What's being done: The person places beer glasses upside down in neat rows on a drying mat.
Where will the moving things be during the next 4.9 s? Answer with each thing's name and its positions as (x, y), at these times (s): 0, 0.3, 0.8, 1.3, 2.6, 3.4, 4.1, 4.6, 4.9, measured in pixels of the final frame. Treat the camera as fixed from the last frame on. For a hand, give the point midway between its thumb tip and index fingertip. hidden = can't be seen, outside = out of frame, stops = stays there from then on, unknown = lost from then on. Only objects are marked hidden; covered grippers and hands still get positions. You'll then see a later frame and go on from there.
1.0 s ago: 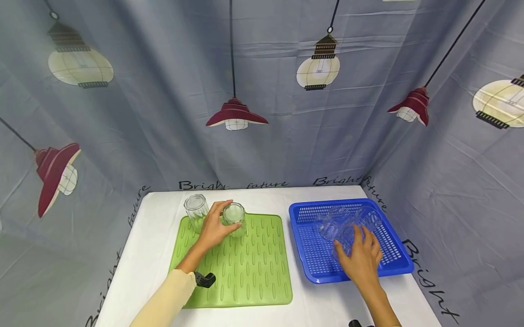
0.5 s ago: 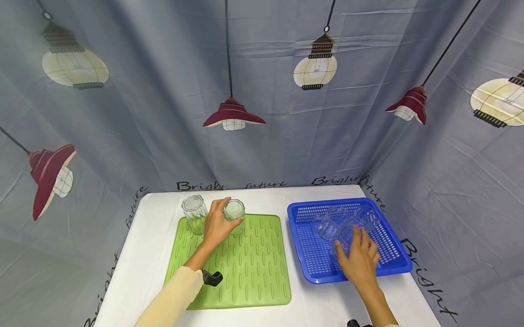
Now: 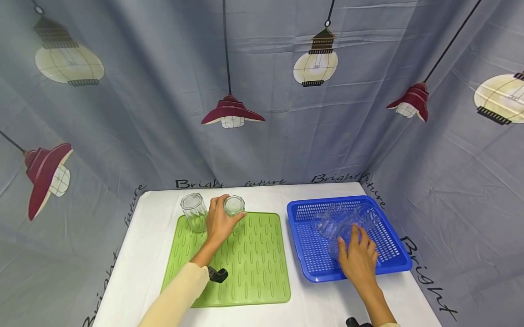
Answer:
left hand: (244, 204) (244, 202) (241, 203) (240, 202) (226, 230) (197, 261) stops

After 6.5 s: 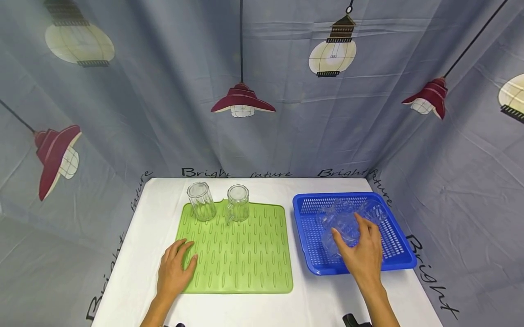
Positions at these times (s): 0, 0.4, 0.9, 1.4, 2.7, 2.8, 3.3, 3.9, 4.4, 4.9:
clear glass beer mug: (341, 235) (338, 232) (335, 229) (330, 226) (308, 223) (306, 224) (295, 229) (283, 232) (275, 237) (268, 240)
left hand: (201, 250) (201, 250) (200, 249) (200, 250) (201, 249) (201, 249) (212, 248) (237, 250) (262, 254) (269, 251)
right hand: (352, 224) (348, 221) (344, 218) (338, 214) (315, 209) (313, 210) (300, 216) (288, 220) (278, 225) (271, 229)

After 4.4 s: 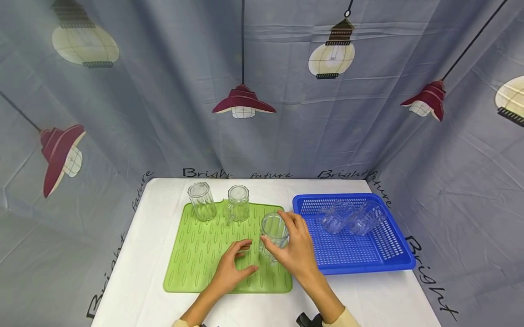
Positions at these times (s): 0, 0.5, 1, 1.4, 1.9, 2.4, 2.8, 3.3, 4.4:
clear glass beer mug: (274, 236) (268, 240) (264, 242) (264, 243) (263, 243) (266, 241) (260, 242) (249, 250) (256, 249)
left hand: (262, 253) (268, 250) (271, 253) (270, 253) (262, 253) (255, 247) (248, 238) (254, 240) (267, 242)
right hand: (277, 224) (271, 228) (268, 231) (268, 232) (273, 230) (286, 226) (286, 226) (289, 226) (301, 223)

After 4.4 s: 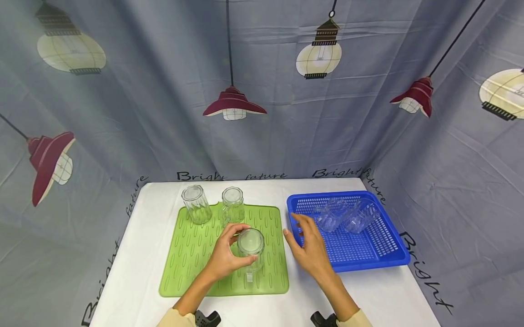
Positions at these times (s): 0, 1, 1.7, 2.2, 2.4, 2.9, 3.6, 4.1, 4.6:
clear glass beer mug: (251, 250) (263, 238) (265, 224) (266, 217) (267, 214) (268, 211) (267, 207) stops
left hand: (261, 242) (274, 232) (277, 217) (276, 211) (277, 208) (279, 204) (277, 198) (276, 196) (271, 200)
right hand: (294, 222) (317, 216) (335, 211) (338, 210) stops

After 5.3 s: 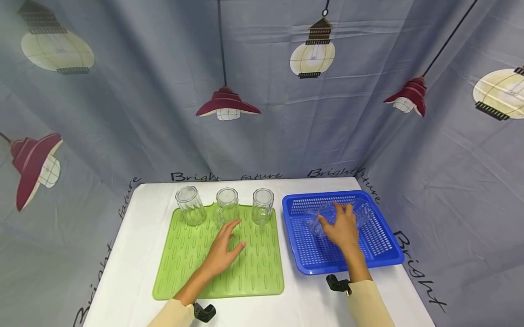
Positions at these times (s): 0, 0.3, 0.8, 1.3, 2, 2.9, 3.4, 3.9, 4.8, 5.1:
left hand: (249, 231) (226, 244) (202, 252) (189, 258) (189, 259) unknown

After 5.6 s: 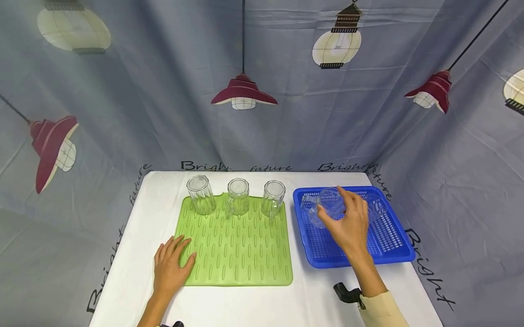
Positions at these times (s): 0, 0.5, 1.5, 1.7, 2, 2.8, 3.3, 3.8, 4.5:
clear glass beer mug: (327, 208) (322, 208) (309, 210) (307, 211) (304, 213) (292, 214) (283, 218) (273, 222) (262, 226)
right hand: (336, 198) (331, 198) (317, 200) (315, 202) (311, 204) (298, 205) (290, 209) (280, 214) (267, 216)

